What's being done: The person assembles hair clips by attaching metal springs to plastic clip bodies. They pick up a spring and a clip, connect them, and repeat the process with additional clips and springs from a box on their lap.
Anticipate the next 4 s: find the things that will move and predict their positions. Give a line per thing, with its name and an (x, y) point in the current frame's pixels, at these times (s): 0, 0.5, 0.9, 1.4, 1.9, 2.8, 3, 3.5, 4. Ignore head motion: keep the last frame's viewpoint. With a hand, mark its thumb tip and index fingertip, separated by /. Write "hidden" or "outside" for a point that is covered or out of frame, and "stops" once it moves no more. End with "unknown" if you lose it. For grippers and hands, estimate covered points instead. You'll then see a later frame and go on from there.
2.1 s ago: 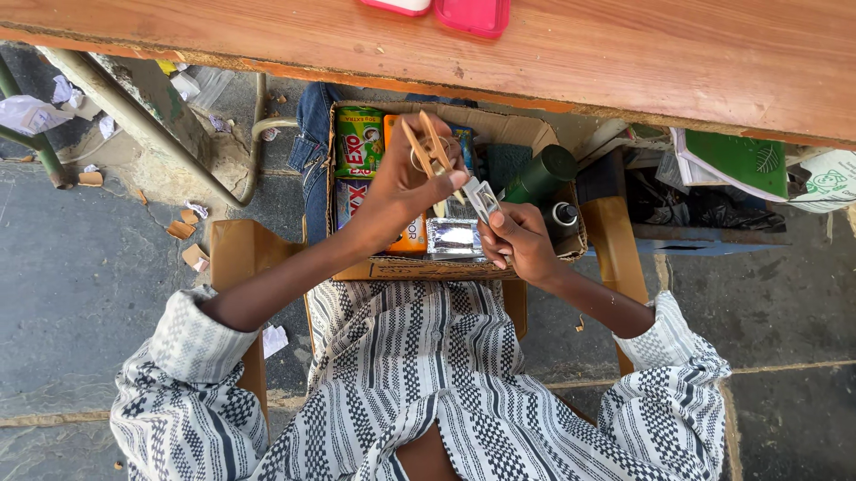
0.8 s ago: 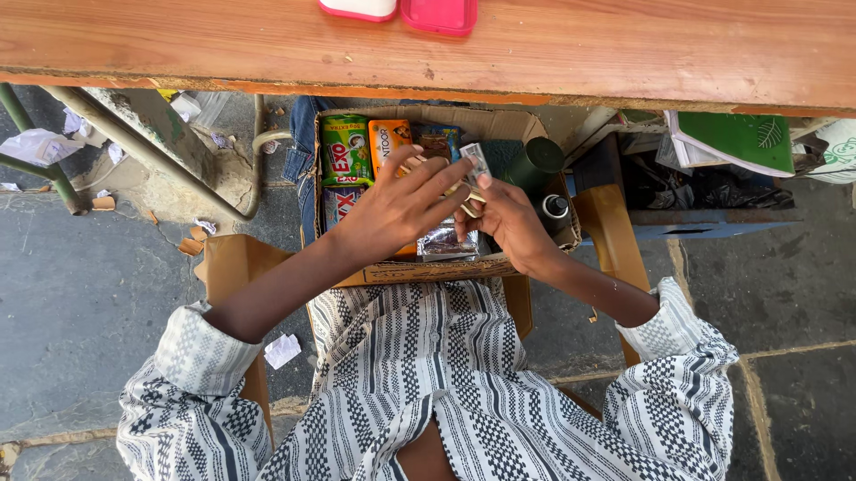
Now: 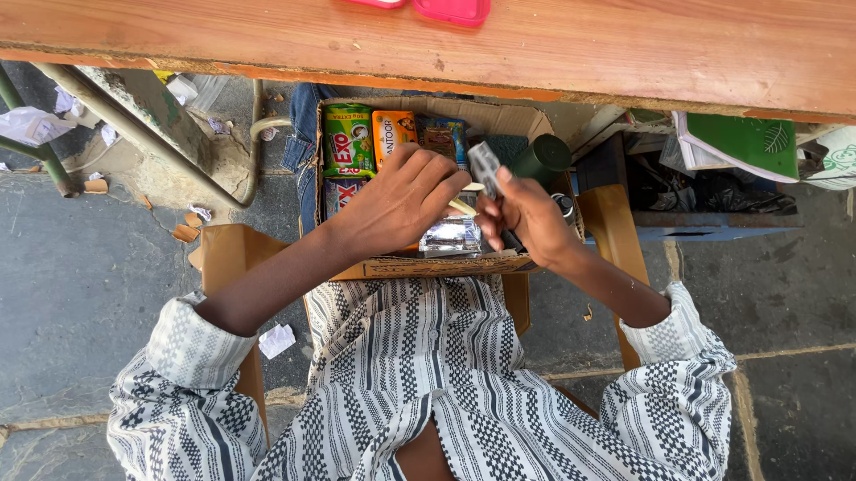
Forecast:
bunch of tan and cream plastic clips: (459, 200) (401, 161) (375, 160) (370, 169) (372, 171) (442, 189) (452, 194) (442, 184) (361, 166)
light grey plastic clip: (486, 170) (486, 204) (483, 204) (484, 206) (485, 209) (494, 194) (490, 192) (489, 190) (480, 200)
left hand: (447, 209)/(463, 174) (428, 190)/(447, 167) (427, 195)/(443, 171) (438, 197)/(444, 182) (436, 199)/(443, 186) (446, 207)/(452, 153) (448, 205)/(457, 158) (431, 198)/(443, 163) (424, 199)/(450, 168)
right hand: (512, 168)/(482, 192) (495, 218)/(513, 234) (488, 214)/(517, 213) (498, 208)/(518, 207) (505, 203)/(521, 200) (490, 204)/(516, 200) (490, 203)/(512, 194) (488, 202)/(514, 192) (481, 209)/(506, 205)

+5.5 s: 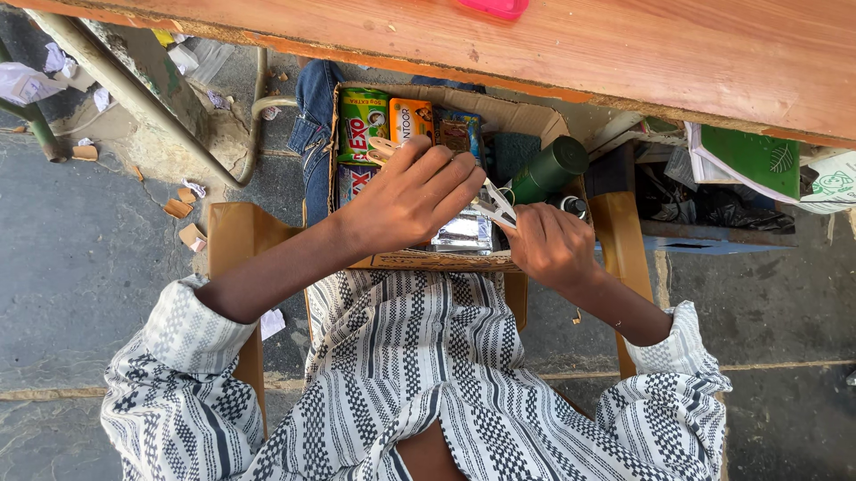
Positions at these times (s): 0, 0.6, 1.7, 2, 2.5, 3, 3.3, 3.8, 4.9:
bunch of tan and cream plastic clips: (387, 154) (390, 153) (395, 154) (396, 157) (394, 159) (399, 168) (398, 164) (462, 203) (428, 161)
light grey plastic clip: (495, 206) (498, 209) (489, 217) (488, 215) (486, 215) (481, 219) (484, 215) (482, 218) (481, 224)
left hand: (456, 195)/(480, 168) (460, 199)/(481, 178) (451, 200)/(474, 182) (451, 208)/(478, 194) (451, 208)/(471, 202) (449, 222)/(468, 211) (440, 218)/(464, 199) (430, 184)/(469, 165) (440, 188)/(457, 180)
right hand: (500, 215)/(522, 210) (512, 217)/(523, 215) (505, 229)/(519, 233) (513, 225)/(523, 229) (500, 225)/(518, 231) (497, 231)/(516, 234) (498, 223)/(517, 228) (501, 222)/(517, 228) (502, 220)/(466, 230)

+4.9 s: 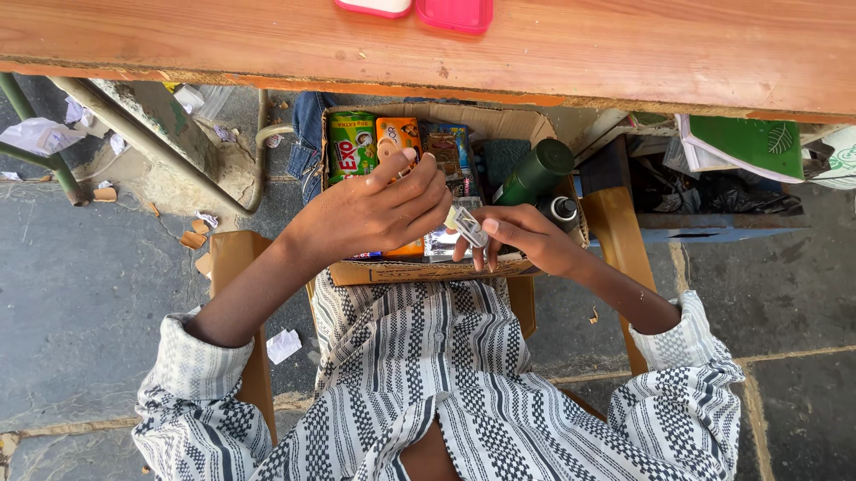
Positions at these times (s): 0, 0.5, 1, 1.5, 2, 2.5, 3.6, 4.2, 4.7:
bunch of tan and cream plastic clips: (408, 171) (409, 166) (423, 178) (408, 182) (449, 211) (454, 213) (453, 216) (451, 215) (456, 223)
light grey plastic clip: (469, 227) (466, 227) (461, 237) (469, 222) (482, 214) stops
left hand: (422, 196)/(437, 187) (417, 200)/(435, 192) (429, 213)/(445, 205) (427, 205)/(444, 193) (447, 224)/(443, 198) (438, 224)/(435, 207) (450, 231)/(437, 211) (453, 237)/(438, 210) (452, 237)/(442, 216)
right hand: (488, 222)/(457, 234) (475, 235)/(447, 216) (466, 249)/(443, 219) (453, 247)/(460, 207) (463, 232)/(471, 202) (467, 229)/(465, 204) (468, 229)/(465, 203) (475, 222)/(461, 201) (477, 220)/(474, 209)

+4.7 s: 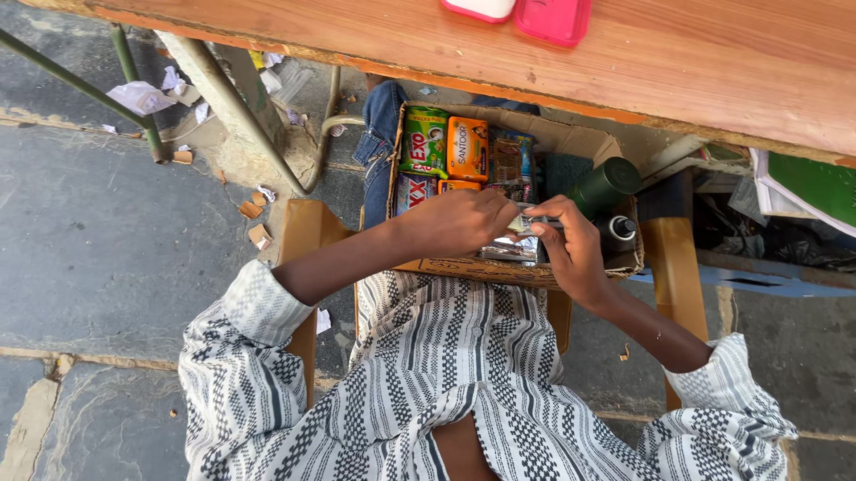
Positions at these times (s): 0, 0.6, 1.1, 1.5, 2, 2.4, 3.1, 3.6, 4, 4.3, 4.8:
bunch of tan and cream plastic clips: (515, 224) (520, 223) (523, 225) (510, 224) (505, 223) (504, 200) (493, 208) (500, 175) (516, 225) (509, 224) (512, 208)
light grey plastic clip: (536, 222) (548, 220) (545, 226) (531, 221) (527, 225) (528, 220) (529, 212) (520, 210) (534, 215) hidden hidden
left hand: (509, 237)/(502, 215) (514, 240)/(508, 215) (513, 243)/(510, 219) (500, 239)/(497, 220) (502, 239)/(497, 221) (509, 221)/(495, 198) (498, 232)/(494, 198) (504, 185)/(497, 191) (508, 242)/(507, 208) (503, 248)/(503, 194) (516, 245)/(525, 164)
right hand: (535, 225)/(533, 215) (545, 220)/(538, 212) (543, 224)/(535, 214) (537, 218)/(529, 210) (531, 225)/(519, 209) (513, 231)/(506, 222) (522, 228)/(527, 199) (516, 228)/(517, 197) (513, 248)/(532, 182) (511, 240)/(527, 197) (527, 224)/(545, 200)

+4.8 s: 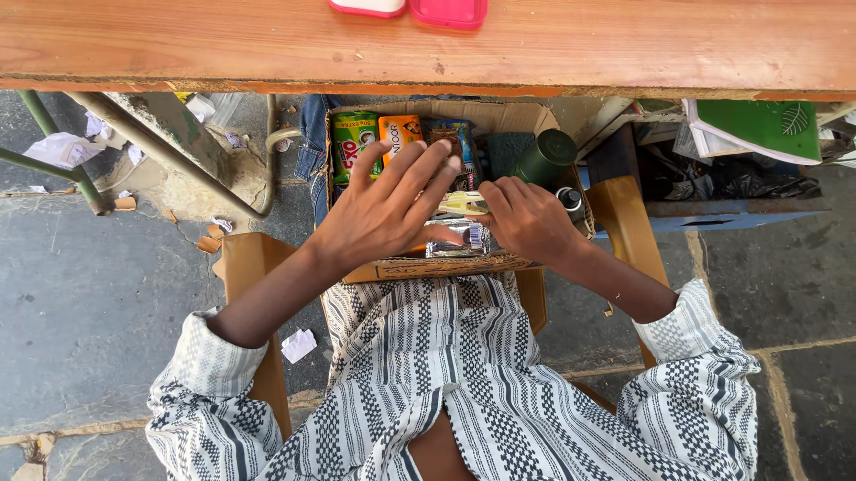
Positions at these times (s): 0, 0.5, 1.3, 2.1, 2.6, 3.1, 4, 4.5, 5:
bunch of tan and cream plastic clips: (453, 203) (453, 199) (452, 229) (453, 231) (446, 214) (448, 202) (458, 210) (464, 221) (451, 282)
left hand: (461, 240)/(450, 159) (423, 170)/(403, 140) (482, 271)/(502, 192) (489, 268)/(507, 202) (483, 242)/(491, 212) (484, 237)/(483, 206) (475, 235)/(480, 195) (481, 272)/(500, 189) (488, 301)/(530, 237)
right hand: (475, 214)/(488, 187) (482, 214)/(496, 192) (490, 242)/(497, 228) (484, 243)/(489, 235) (477, 235)/(472, 237) (475, 229)/(460, 231) (476, 236)/(490, 182) (485, 232)/(491, 193) (481, 264)/(484, 243)

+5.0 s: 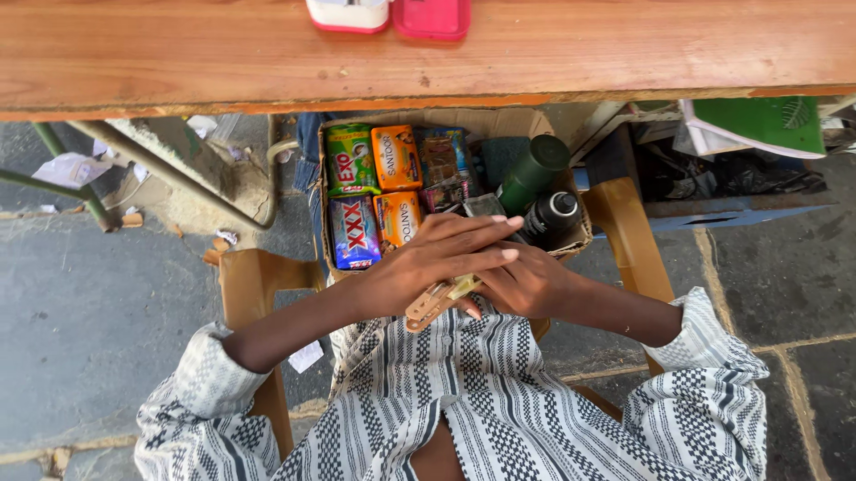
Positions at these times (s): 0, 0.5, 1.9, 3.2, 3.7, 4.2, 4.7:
bunch of tan and cream plastic clips: (439, 299) (435, 285) (438, 277) (441, 264) (439, 256) (444, 247) (453, 203)
left hand: (474, 319)/(511, 255) (476, 310)/(504, 237) (459, 297)/(490, 240) (472, 284)/(484, 233) (476, 294)/(485, 232) (481, 287)/(485, 250) (449, 224)/(461, 196)
right hand: (468, 279)/(470, 259) (468, 279)/(469, 256) (461, 283)/(471, 251) (464, 269)/(466, 245) (462, 269)/(465, 242) (453, 265)/(458, 240) (465, 236)/(440, 239)

